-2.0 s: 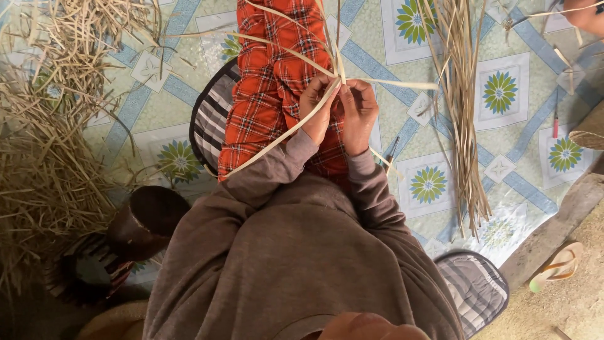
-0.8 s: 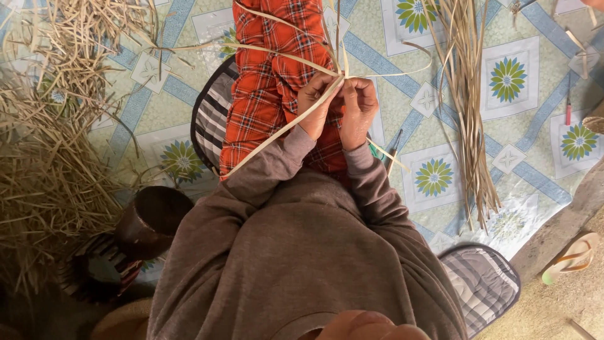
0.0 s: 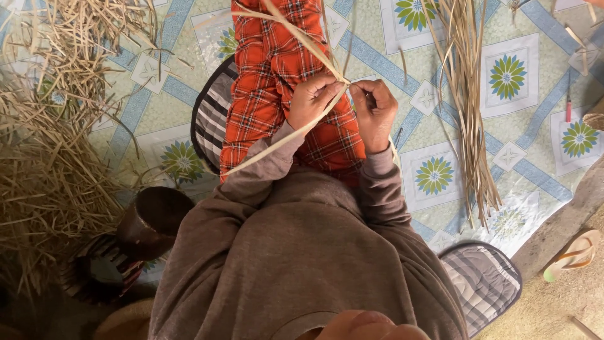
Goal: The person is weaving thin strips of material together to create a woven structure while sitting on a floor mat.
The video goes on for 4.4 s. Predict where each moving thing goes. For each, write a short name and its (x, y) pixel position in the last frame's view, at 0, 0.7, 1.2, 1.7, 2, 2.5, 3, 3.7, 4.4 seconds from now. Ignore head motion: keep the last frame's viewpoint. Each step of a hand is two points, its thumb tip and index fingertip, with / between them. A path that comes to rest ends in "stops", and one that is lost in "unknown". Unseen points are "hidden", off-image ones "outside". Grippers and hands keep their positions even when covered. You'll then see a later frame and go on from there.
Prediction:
woven knot of straw strips: (344, 83) (343, 87) (345, 90) (349, 89) (346, 87) (331, 78) (312, 67) (330, 82) (327, 68)
left hand: (339, 86)/(341, 85) (341, 94)/(342, 87) (340, 97)/(343, 95) (346, 91)/(346, 87) (345, 94)/(346, 90) (329, 78)/(331, 83) (310, 66)/(309, 73) (329, 80)/(331, 82) (326, 66)/(328, 68)
right hand: (355, 85)/(354, 90) (348, 90)/(350, 88) (358, 89)/(351, 87) (360, 81)/(358, 87) (353, 90)/(354, 87) (368, 95)/(370, 96) (444, 107)/(444, 107) (337, 88)/(337, 84) (442, 122)/(434, 124)

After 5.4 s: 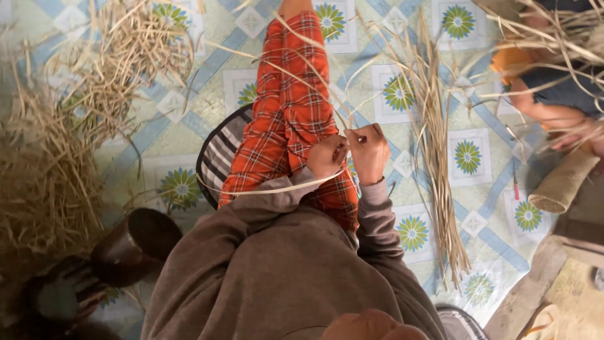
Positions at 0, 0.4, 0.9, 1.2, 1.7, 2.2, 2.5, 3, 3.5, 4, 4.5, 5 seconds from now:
woven knot of straw strips: (345, 144) (345, 150) (345, 151) (345, 153) (337, 148) (325, 140) (289, 119) (148, 105) (205, 110) (360, 166) (355, 168) (325, 138)
left hand: (348, 151)/(345, 147) (349, 151)/(345, 148) (344, 152)/(342, 150) (346, 151)/(342, 150) (329, 152)/(331, 148) (323, 141)/(324, 133) (289, 122)/(288, 117) (158, 115)/(142, 91) (223, 124)/(200, 96) (348, 165)/(349, 165) (349, 168)/(347, 169) (329, 142)/(328, 142)
right hand: (346, 132)/(353, 135) (435, 91)/(435, 93) unknown

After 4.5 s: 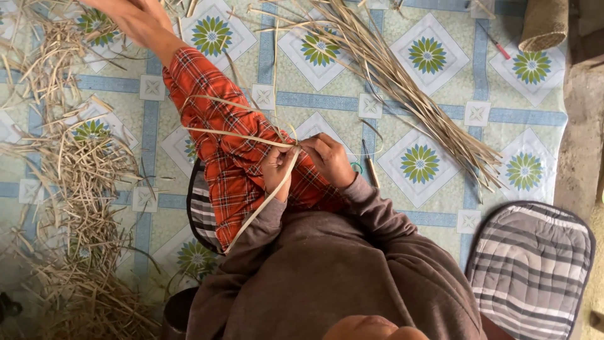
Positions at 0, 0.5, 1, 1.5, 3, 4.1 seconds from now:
woven knot of straw strips: (296, 147) (254, 141) (267, 138) stops
left hand: (295, 149)/(295, 151) (260, 142)/(260, 142) (267, 142)/(271, 138) (268, 142)/(271, 143) stops
right hand: (304, 146)/(302, 143) (369, 107)/(366, 105) (416, 81)/(418, 84) (420, 91)/(419, 94) (370, 125)/(375, 110) (376, 109)/(378, 112)

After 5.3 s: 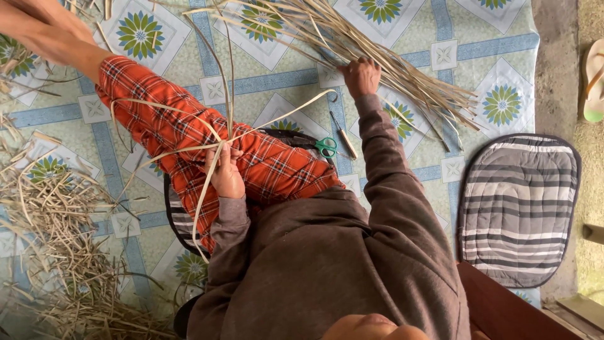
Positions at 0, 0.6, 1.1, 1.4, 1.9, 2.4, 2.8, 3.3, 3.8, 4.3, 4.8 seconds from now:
woven knot of straw strips: (225, 143) (224, 142) (226, 142) (227, 141) (236, 135) (240, 139) (238, 139) (240, 138) (236, 138) (235, 138) (230, 147)
thin straw strip: hidden hidden (320, 37) (323, 40) (278, 52) (216, 111) (251, 133) (259, 135) hidden hidden hidden
left hand: (223, 148)/(226, 141) (224, 147)/(227, 140) (226, 145)/(231, 144) (229, 143)/(233, 142) (239, 136)/(237, 133) (237, 145)/(239, 142) (241, 144)/(241, 143) (243, 143)/(243, 141) (234, 143)/(235, 144) (235, 144)/(233, 142) (237, 146)/(239, 146)
right hand: (338, 65)/(348, 69) (360, 39)/(362, 34) (339, 76)/(349, 69) (341, 79)/(350, 77) (320, 81)/(316, 76) (244, 122)/(232, 120) (247, 138)/(240, 135) (248, 139)/(243, 137) (299, 108)/(299, 105) (341, 58)/(340, 59) (221, 144)/(225, 144)

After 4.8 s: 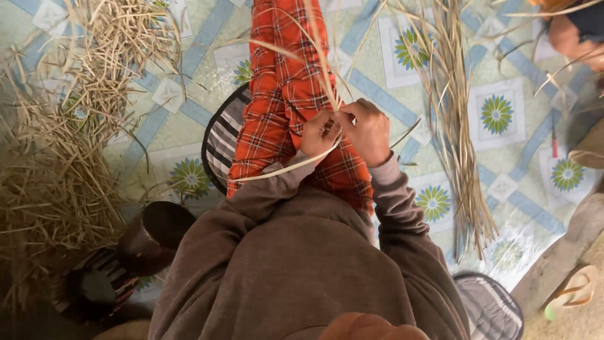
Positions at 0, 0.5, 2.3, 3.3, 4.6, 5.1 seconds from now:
left hand: (340, 121)/(340, 123) (342, 125)/(339, 128) (328, 118)/(330, 113) (332, 116)/(334, 114) (335, 119)/(337, 122) (334, 117)/(335, 123)
right hand: (339, 110)/(343, 113) (331, 98)/(332, 100) (488, 44)/(493, 38) (337, 120)/(337, 114) (346, 120)/(346, 113) (346, 118)/(349, 116)

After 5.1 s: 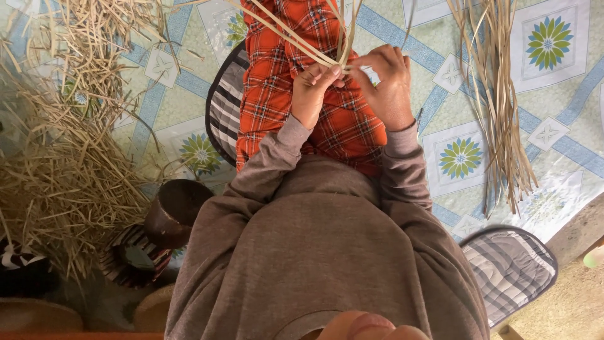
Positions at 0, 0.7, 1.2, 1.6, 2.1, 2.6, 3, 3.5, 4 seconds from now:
woven knot of straw strips: (342, 67) (342, 68) (336, 68) (334, 64) (326, 70) stops
short straw strip piece: hidden hidden (329, 73) (195, 186) hidden hidden hidden hidden hidden
left hand: (336, 70)/(337, 77) (342, 72)/(340, 75) (334, 69)/(334, 74) (332, 66)/(332, 71) (326, 83)/(328, 79) (324, 73)/(325, 74) (322, 70)/(326, 68) stops
right hand: (351, 69)/(354, 66) (360, 74)/(360, 69) (286, 114)/(279, 105) (189, 211)/(163, 215) (329, 79)/(326, 62) (372, 74)/(369, 66) (538, 97)/(537, 96) (515, 95)/(515, 98) (526, 104)/(529, 100)

